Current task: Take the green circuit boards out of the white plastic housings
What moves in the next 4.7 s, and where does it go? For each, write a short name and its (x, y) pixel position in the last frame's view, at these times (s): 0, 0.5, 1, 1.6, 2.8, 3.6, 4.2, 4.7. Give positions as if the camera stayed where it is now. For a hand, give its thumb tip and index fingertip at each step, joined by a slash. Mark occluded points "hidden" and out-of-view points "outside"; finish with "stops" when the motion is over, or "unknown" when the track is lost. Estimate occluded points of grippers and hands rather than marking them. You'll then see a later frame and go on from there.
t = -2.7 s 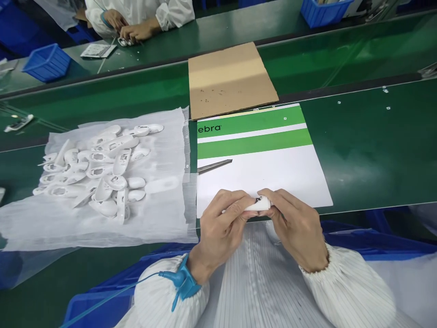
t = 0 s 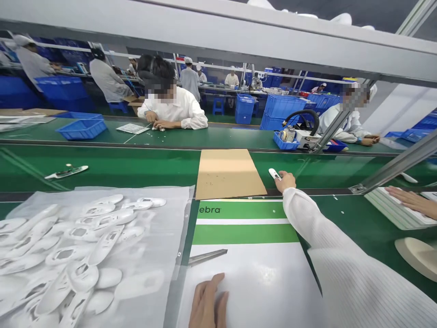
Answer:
white plastic device with closed housing: (274, 175) (292, 181) stops
right hand: (273, 172)/(274, 171) (272, 201)/(250, 172) (251, 218)/(247, 209) (249, 222)/(244, 213) (247, 215)/(242, 213) (258, 208)/(243, 205) (264, 207)/(243, 206) (274, 203)/(250, 197)

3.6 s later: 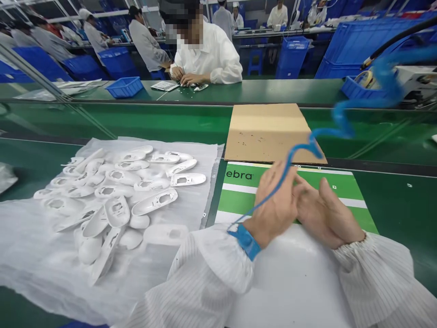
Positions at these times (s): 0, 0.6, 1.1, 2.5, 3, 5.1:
left hand: (302, 186)/(299, 169) (331, 217)/(324, 191) (345, 239)/(346, 199) (347, 242)/(345, 203) (344, 239)/(346, 201) unknown
right hand: (318, 176)/(288, 170) (331, 175)/(288, 171) (354, 171)/(304, 159) (361, 171)/(309, 161) (361, 173)/(309, 161) (344, 168)/(304, 155)

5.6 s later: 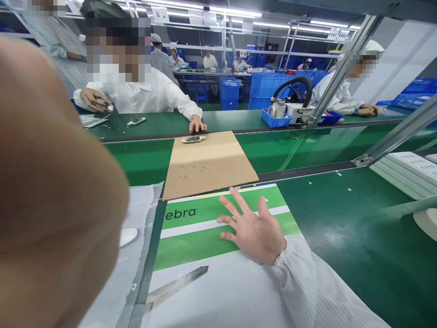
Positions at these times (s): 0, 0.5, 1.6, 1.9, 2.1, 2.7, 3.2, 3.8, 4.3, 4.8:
white housing with green circuit board: hidden (194, 136) (201, 138) (198, 143) (194, 157) (204, 142) (227, 231) outside (251, 323) (242, 318)
white housing with green circuit board: (194, 139) (194, 139) (194, 139) (194, 139) (194, 139) (201, 137) (220, 215) stops
white plastic cover with window: hidden hidden hidden hidden hidden hidden hidden (35, 319) outside outside
right hand: (261, 193)/(233, 187) (242, 203)/(230, 199) (239, 203)/(227, 203) (239, 202)/(228, 202) (239, 204)/(228, 203) (240, 201)/(229, 199) (246, 218)/(237, 199) outside/(261, 300) (274, 325)/(265, 303) (276, 323)/(270, 308)

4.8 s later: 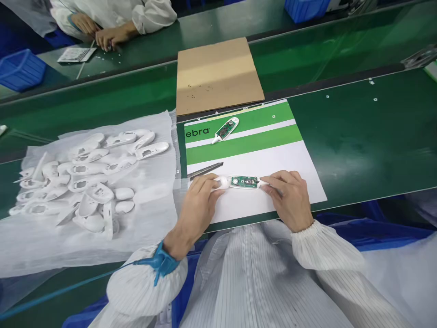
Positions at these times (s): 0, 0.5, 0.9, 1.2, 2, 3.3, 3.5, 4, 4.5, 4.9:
white plastic cover with window: (218, 183) (247, 180) (248, 180) (247, 179) (243, 179) (237, 184) (237, 185) (239, 187) (240, 187) (238, 177)
left hand: (223, 188)/(223, 187) (247, 187)/(251, 177) (246, 186)/(253, 176) (246, 186)/(250, 175) (252, 185)/(250, 171) (236, 191)/(236, 178) (237, 191)/(239, 181) (244, 177)/(242, 169) (242, 167)/(241, 172) (233, 185)/(234, 174)
right hand: (264, 184)/(262, 180) (259, 182)/(256, 179) (259, 180)/(256, 180) (258, 181)/(256, 178) (247, 177)/(244, 169) (252, 181)/(246, 178) (247, 186)/(245, 180) (246, 185)/(244, 182) (245, 188)/(242, 181) (252, 172)/(245, 172)

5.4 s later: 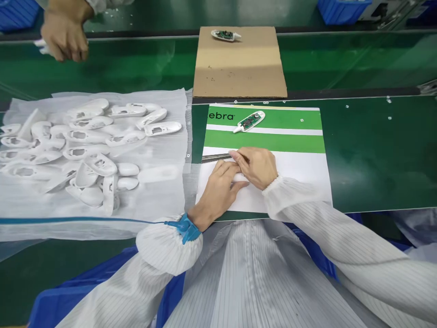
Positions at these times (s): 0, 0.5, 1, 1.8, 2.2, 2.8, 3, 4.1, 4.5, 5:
white housing with green circuit board: (240, 178) (242, 179) (245, 181) (242, 175) (242, 178) (242, 184) (248, 186) (251, 171) (242, 176) (241, 175)
white plastic cover with window: (240, 176) (242, 177) (245, 178) (242, 174) (242, 177) (242, 182) (248, 184) (251, 169) (242, 175) (240, 174)
left hand: (249, 182)/(246, 172) (247, 180)/(246, 173) (236, 185)/(240, 177) (245, 181)/(236, 176) (240, 178)/(238, 178) (231, 189)/(238, 180) (239, 189)/(246, 179) (244, 177)/(246, 168) (243, 178)/(244, 171) (242, 178)/(242, 170)
right hand: (238, 150)/(243, 161) (239, 161)/(246, 171) (261, 167)/(250, 172) (223, 147)/(239, 162) (230, 145)/(239, 163) (255, 176)/(240, 178) (265, 177)/(248, 178) (258, 144)/(257, 149) (240, 141)/(247, 162) (240, 141)/(248, 162)

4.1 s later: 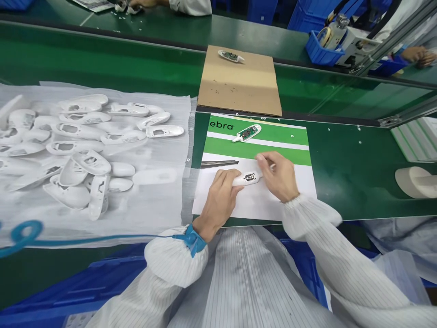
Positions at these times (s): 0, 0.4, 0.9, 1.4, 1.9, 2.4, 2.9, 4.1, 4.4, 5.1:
white housing with green circuit board: (247, 179) (239, 183) (237, 182) (258, 190) (247, 189) (261, 191) (266, 193) (305, 94) stops
white housing with green circuit board: (248, 133) (248, 133) (248, 133) (248, 133) (248, 133) (248, 133) (248, 133) (244, 133) (248, 138) (251, 172)
white plastic cover with window: (247, 177) (239, 182) (237, 181) (258, 190) (247, 187) (262, 189) (267, 192) (306, 93) stops
white plastic cover with window: (165, 131) (165, 131) (165, 131) (165, 131) (165, 131) (165, 131) (165, 131) (168, 132) (168, 132) (225, 185)
left hand: (241, 184)/(244, 176) (240, 186)/(242, 178) (240, 185)/(240, 177) (263, 195)/(261, 187) (239, 174)/(234, 189) (267, 197)/(269, 183) (261, 195)/(276, 185) (192, 127)/(188, 121) (166, 130)/(164, 129) (217, 177)/(223, 183)
right hand: (255, 154)/(253, 159) (238, 150)/(244, 170) (240, 150)/(245, 170) (264, 153)/(255, 176) (272, 187)/(255, 182) (278, 185)/(264, 198) (276, 185)/(265, 199) (246, 140)/(238, 131) (249, 145)/(251, 138) (260, 178)/(256, 170)

